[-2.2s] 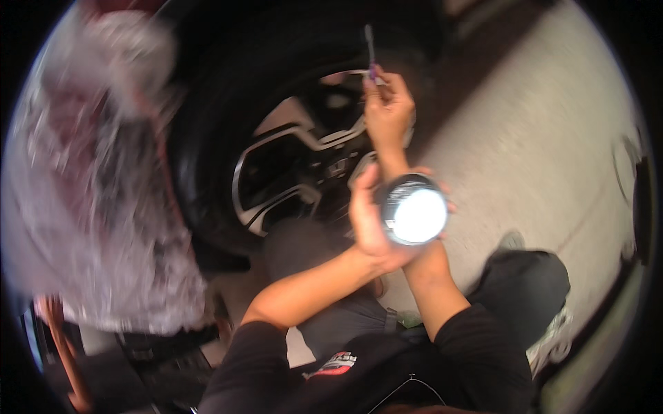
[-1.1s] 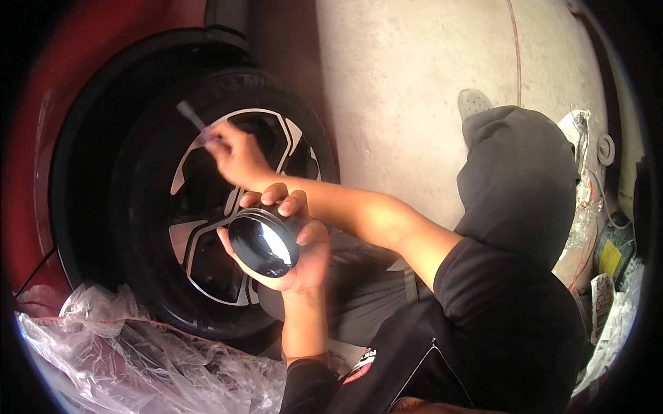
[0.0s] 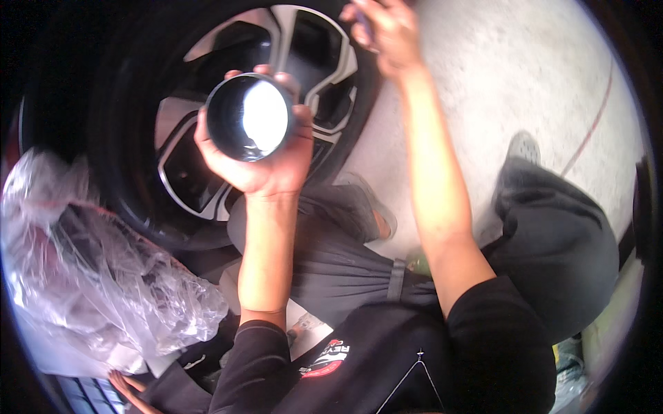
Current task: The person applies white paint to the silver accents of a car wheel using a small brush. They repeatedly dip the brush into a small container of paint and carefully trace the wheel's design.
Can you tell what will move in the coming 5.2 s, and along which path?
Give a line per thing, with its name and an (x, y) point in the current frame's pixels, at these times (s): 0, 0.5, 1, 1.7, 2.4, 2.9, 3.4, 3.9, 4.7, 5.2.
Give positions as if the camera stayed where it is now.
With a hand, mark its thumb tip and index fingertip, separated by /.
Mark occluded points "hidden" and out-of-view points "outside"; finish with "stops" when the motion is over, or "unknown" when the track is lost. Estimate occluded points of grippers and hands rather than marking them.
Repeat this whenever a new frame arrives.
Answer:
small round black jar: (250, 117) (222, 142) (211, 157) (193, 167) (195, 170) (213, 158) (225, 144) (233, 135) (228, 139) (223, 137)
purple and white toothbrush: (363, 21) (284, 113) (247, 181) (230, 152) (250, 152) (259, 163) (266, 143) (267, 121) (381, 45) (385, 66)
left hand: (199, 117)/(227, 74) (181, 163)/(197, 101) (172, 180)/(177, 120) (163, 193)/(162, 133) (158, 186)/(160, 142) (171, 174)/(176, 128) (176, 156)/(194, 113) (184, 147)/(206, 106) (187, 144)/(209, 104) (207, 118)/(211, 102)
right hand: outside (318, 127)/(310, 111) (275, 182)/(261, 172) (264, 158)/(233, 142) (285, 152)/(251, 140) (283, 164)/(269, 153) (288, 147)/(279, 133) (277, 117)/(282, 116) (389, 44)/(373, 43) (387, 64)/(381, 58)

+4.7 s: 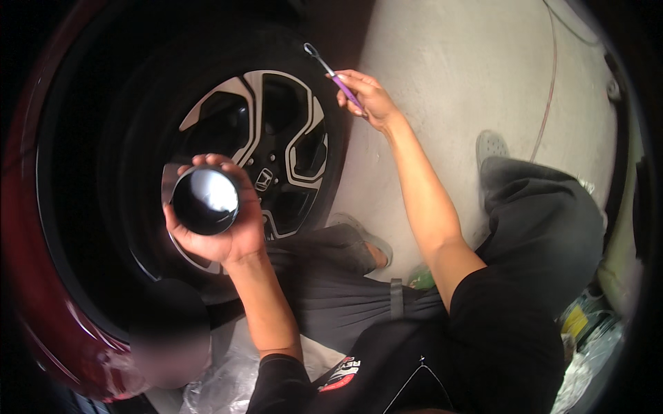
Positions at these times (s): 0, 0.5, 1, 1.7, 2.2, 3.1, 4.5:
small round black jar: (205, 200) (200, 198) (206, 191) (237, 193) (240, 189) (242, 188) (246, 189)
purple and white toothbrush: (336, 79) (344, 98) (341, 104) (335, 96) (325, 102) (315, 86) (332, 107)
left hand: (169, 209)/(183, 169) (183, 183)/(184, 167) (185, 172)/(191, 155) (219, 179)/(216, 159) (211, 169)/(218, 154) (218, 175)/(222, 154) (226, 173)/(228, 156)
right hand: (342, 77)/(328, 78) (346, 95)/(339, 91) (342, 104)/(337, 99) (335, 97)/(331, 93) (322, 107)/(325, 102) (312, 90)/(316, 87) (328, 108)/(331, 106)

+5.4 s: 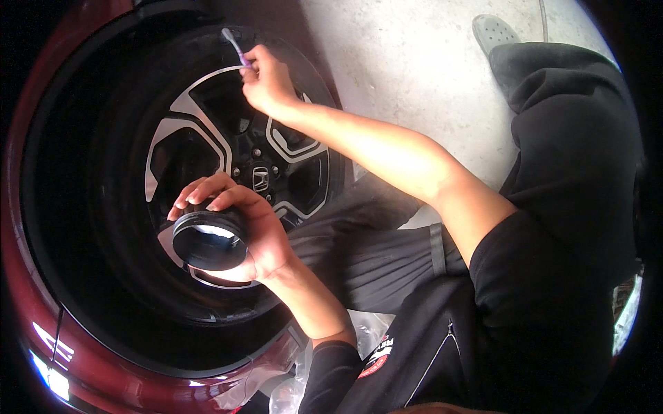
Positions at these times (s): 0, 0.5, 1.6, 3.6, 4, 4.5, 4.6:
small round black jar: (210, 237) (208, 239) (205, 251) (212, 244) (215, 237) stops
purple and white toothbrush: (245, 60) (280, 62) (261, 58) (263, 60) (266, 51) (267, 62) (248, 61)
right hand: (245, 70)/(249, 62) (277, 65)/(281, 61) (261, 58)/(262, 58) (264, 61)/(264, 62) (268, 61)/(269, 61) (264, 69)/(267, 67) (251, 63)/(255, 62)

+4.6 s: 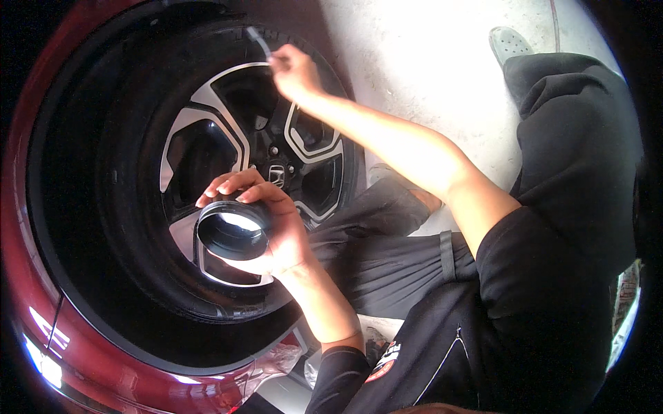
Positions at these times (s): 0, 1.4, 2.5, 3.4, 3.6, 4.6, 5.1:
small round black jar: (234, 228) (241, 221) (237, 231) (221, 233) (223, 235) (221, 239) (223, 229)
purple and white toothbrush: (270, 56) (268, 43) (274, 33) (294, 39) (284, 40) (285, 59) (302, 38)
right hand: (273, 58)/(277, 58) (272, 47)/(273, 47) (277, 40)/(277, 41) (296, 45)/(295, 44) (293, 45)/(290, 43) (294, 57)/(294, 56) (302, 48)/(300, 45)

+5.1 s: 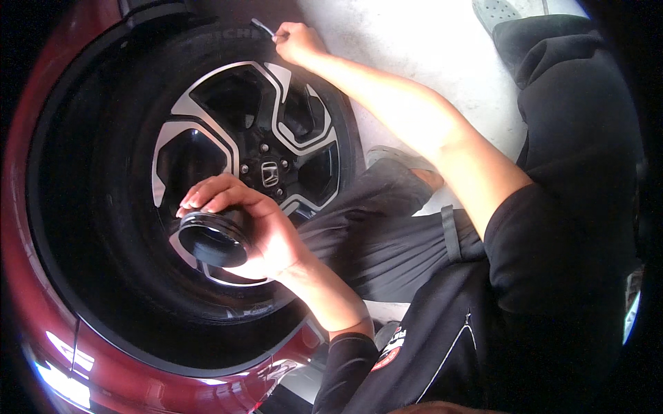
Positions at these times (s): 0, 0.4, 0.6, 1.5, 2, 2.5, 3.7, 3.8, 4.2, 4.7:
small round black jar: (214, 236) (219, 249) (223, 222) (219, 232) (223, 241) (219, 240) (221, 234) (224, 228) (226, 221) (223, 241)
purple and white toothbrush: (276, 36) (264, 66) (288, 35) (286, 54) (275, 71) (278, 43) (276, 62) (294, 60) (294, 52) (268, 60)
left hand: (192, 236)/(185, 212) (197, 239)/(188, 221) (200, 223)/(196, 201) (196, 228)/(190, 204) (202, 227)/(193, 211) (197, 239)/(190, 218) (197, 235)/(189, 211) (196, 231)/(188, 206) (202, 228)/(194, 203) (200, 243)/(188, 220)
right hand: (278, 46)/(275, 44) (273, 62)/(274, 61) (287, 47)/(286, 47) (280, 60)/(283, 62) (281, 65)/(282, 63) (277, 55)/(280, 53) (275, 66)/(275, 64) (288, 62)/(288, 60) (286, 58)/(287, 55) (263, 72)/(265, 73)

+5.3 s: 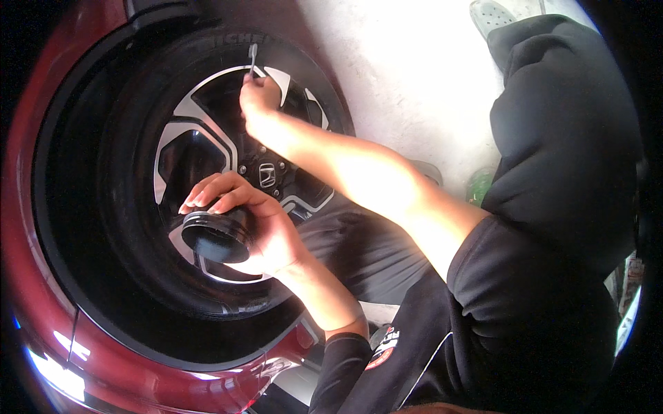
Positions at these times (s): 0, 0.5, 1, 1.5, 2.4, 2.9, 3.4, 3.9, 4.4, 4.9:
small round black jar: (218, 235) (216, 243) (216, 237) (217, 236) (217, 239) (218, 233) (217, 252) (216, 244) (220, 234) (219, 238)
purple and white toothbrush: (252, 72) (208, 100) (199, 95) (207, 91) (231, 89) (261, 85) (226, 88) (246, 76) (286, 59) (284, 81)
left hand: (190, 235)/(184, 214) (194, 234)/(185, 216) (190, 240)/(182, 217) (192, 239)/(183, 216) (194, 233)/(186, 206) (193, 230)/(187, 205) (187, 249)/(184, 226) (193, 242)/(185, 217) (196, 234)/(189, 211) (197, 238)/(188, 214)
right hand: (240, 75)/(244, 84) (217, 101)/(223, 109) (202, 105)/(210, 110) (208, 101)/(215, 104) (240, 87)/(251, 97) (257, 90)/(265, 102) (233, 94)/(247, 88) (252, 81)/(265, 79) (282, 67)/(294, 71) (280, 81)/(292, 83)

